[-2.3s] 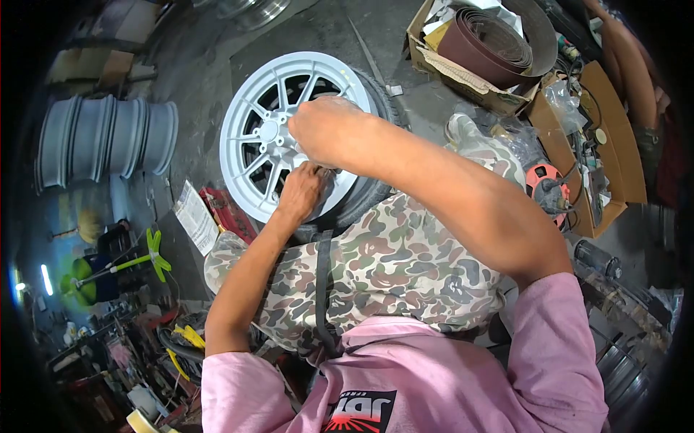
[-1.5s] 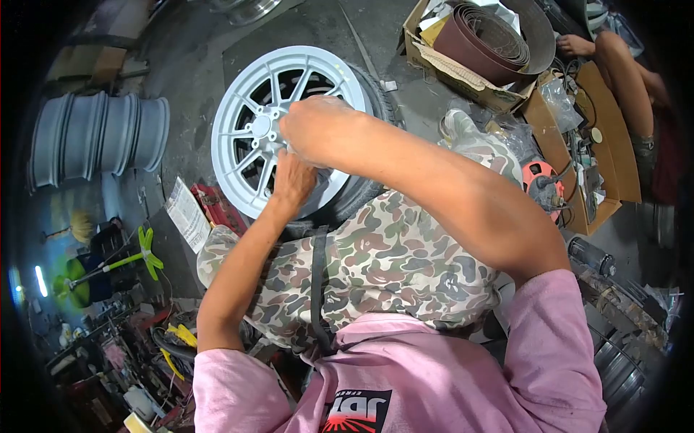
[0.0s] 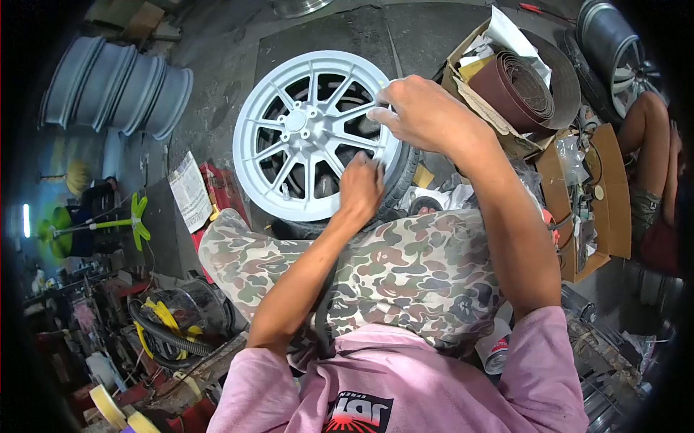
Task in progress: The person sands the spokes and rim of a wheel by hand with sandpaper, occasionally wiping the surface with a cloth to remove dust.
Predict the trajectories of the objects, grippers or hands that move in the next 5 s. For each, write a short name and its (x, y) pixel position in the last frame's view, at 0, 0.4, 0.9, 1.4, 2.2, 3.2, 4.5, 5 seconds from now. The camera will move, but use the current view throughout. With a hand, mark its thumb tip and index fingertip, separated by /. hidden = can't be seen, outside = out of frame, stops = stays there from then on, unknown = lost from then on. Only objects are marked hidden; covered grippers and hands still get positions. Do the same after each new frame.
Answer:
light grey spoked alloy wheel: (316, 134) (315, 136) (308, 135) (288, 139) (313, 137) (312, 140) (305, 142) (306, 142)
folded sandpaper pad: (369, 157) (377, 151) (378, 151) (299, 106) (407, 74) (416, 140) (319, 168) (315, 164)
left hand: (378, 168)/(375, 170) (385, 164)/(385, 158) (383, 155)/(378, 160) (294, 96)/(305, 113) (245, 167)/(242, 178) (245, 138)/(239, 141) (246, 138)/(247, 152) (244, 136)/(246, 151)
right hand: (378, 115)/(389, 107) (369, 120)/(382, 111) (371, 126)/(383, 118) (354, 109)/(371, 109) (405, 79)/(415, 76) (408, 133)/(413, 137) (326, 183)/(321, 172) (319, 172)/(315, 167)

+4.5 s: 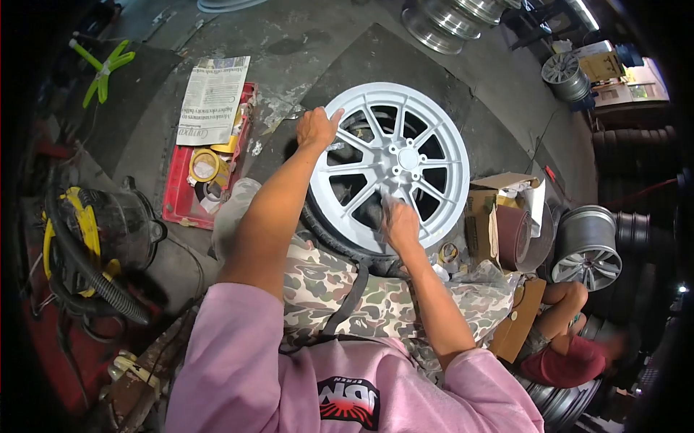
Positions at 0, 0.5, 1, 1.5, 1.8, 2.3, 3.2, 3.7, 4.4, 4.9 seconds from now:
folded sandpaper pad: (388, 199) (387, 193) (400, 212) (387, 218) (386, 229) (390, 192) (397, 195) (390, 207) (389, 218) (389, 228)
right hand: (385, 215)/(388, 204) (388, 203)/(384, 195) (399, 221)/(397, 217) (387, 222)/(394, 218) (388, 231)/(394, 234) (390, 207)/(393, 202) (404, 207)/(394, 189) (394, 219)/(388, 205) (386, 220)/(387, 218) (390, 234)/(394, 234)

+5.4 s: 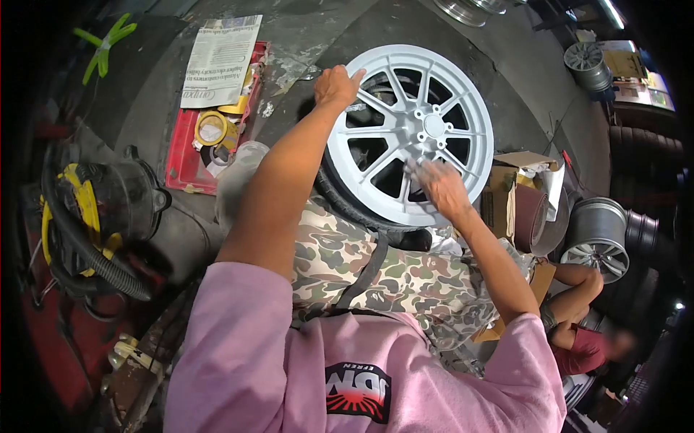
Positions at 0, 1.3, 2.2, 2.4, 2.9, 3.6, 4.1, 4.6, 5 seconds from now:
light grey spoked alloy wheel: (411, 135) (408, 135) (400, 135) stops
folded sandpaper pad: (415, 170) (408, 207) (386, 199) (388, 199) (389, 188) (408, 176) (373, 186) (380, 190) (380, 195)
left hand: (365, 74)/(345, 80) (363, 75)/(341, 80) (363, 72)/(330, 74) (362, 73)/(329, 74) (361, 72)/(323, 74) unknown
right hand: (420, 183)/(412, 161) (411, 217)/(412, 214) (389, 208)/(378, 196) (389, 212)/(383, 201) (386, 193)/(387, 194) (402, 181)/(401, 182) (370, 198)/(371, 193) (376, 207)/(377, 202) (384, 207)/(381, 203)

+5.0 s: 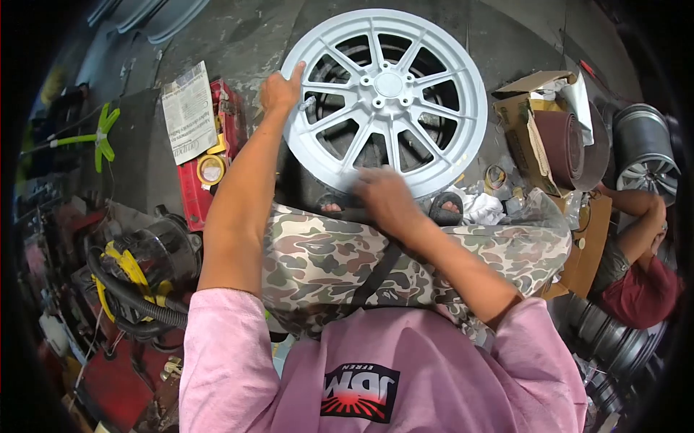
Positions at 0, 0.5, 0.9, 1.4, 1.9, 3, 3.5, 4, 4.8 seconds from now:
folded sandpaper pad: (358, 182) (365, 160) (354, 170) (400, 159) (411, 160) (363, 157) (354, 147) (379, 116) (372, 129)
left hand: (306, 65)/(282, 82) (299, 74)/(276, 70) (333, 158)/(326, 151) (344, 161)/(336, 146) (370, 124)/(352, 113) (319, 103)/(284, 102) (314, 102)/(278, 104) (305, 106)/(268, 112) (312, 106)/(280, 112)
right hand: (366, 194)/(362, 190) (369, 158)/(365, 155) (349, 173)/(349, 170) (397, 163)/(398, 153) (403, 162)/(405, 157) (356, 162)/(355, 161) (367, 156)/(347, 145) (387, 140)/(380, 110) (366, 135)/(372, 137)

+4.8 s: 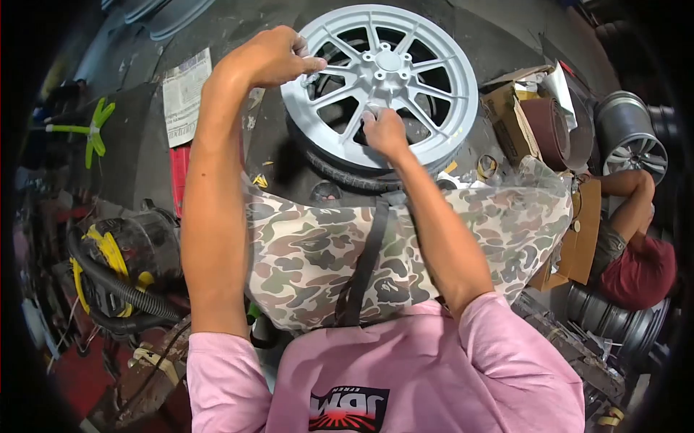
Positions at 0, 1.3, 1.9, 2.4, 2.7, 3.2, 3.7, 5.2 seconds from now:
folded sandpaper pad: (372, 110) (379, 108) (379, 106) (397, 115) (383, 104) (386, 107) (376, 119) (401, 151)
left hand: (322, 66)/(289, 73) (329, 70)/(298, 72) (325, 71)/(296, 73) (307, 72)/(284, 71) (310, 72)/(287, 71) (313, 79)/(289, 77) (315, 78)/(293, 75) (355, 130)/(347, 116)
right hand: (365, 115)/(371, 119) (383, 125)/(378, 112) (388, 115)/(384, 108) (399, 125)/(400, 122) (387, 111)/(390, 111) (393, 123)/(390, 115) (385, 126)/(382, 123) (406, 160)/(399, 148)

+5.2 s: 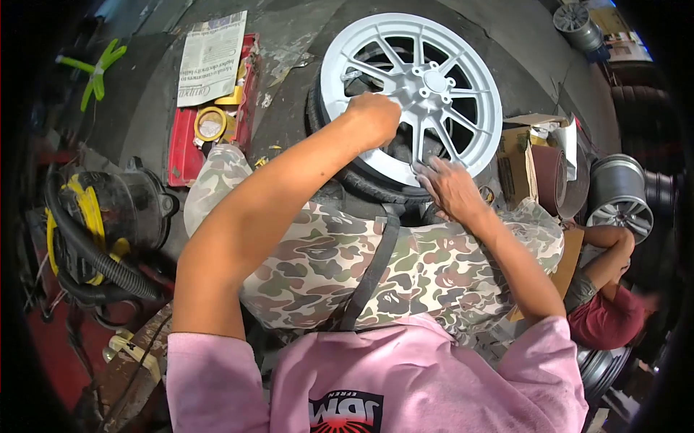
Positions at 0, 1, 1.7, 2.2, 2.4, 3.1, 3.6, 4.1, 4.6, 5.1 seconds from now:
folded sandpaper pad: (422, 170) (421, 151) (532, 136) (576, 141) (588, 143) (421, 140) (421, 118) (421, 161) (419, 128) (417, 138)
left hand: (385, 140)/(379, 123) (366, 110)/(360, 98) (388, 97)/(387, 89) (515, 88)/(497, 100) (589, 131)/(567, 148) (410, 143)/(418, 138) (403, 122)/(419, 122) (409, 154)/(421, 158) (396, 135)/(423, 135) (400, 143)/(416, 144)
right hand: (425, 181)/(420, 167) (423, 159)/(418, 146) (533, 145)/(529, 131) (575, 147)/(565, 138) (588, 153)/(574, 143) (562, 171)/(558, 167) (552, 180)/(549, 175) (543, 180)/(542, 177) (538, 184)/(539, 182) (533, 185)/(532, 181)

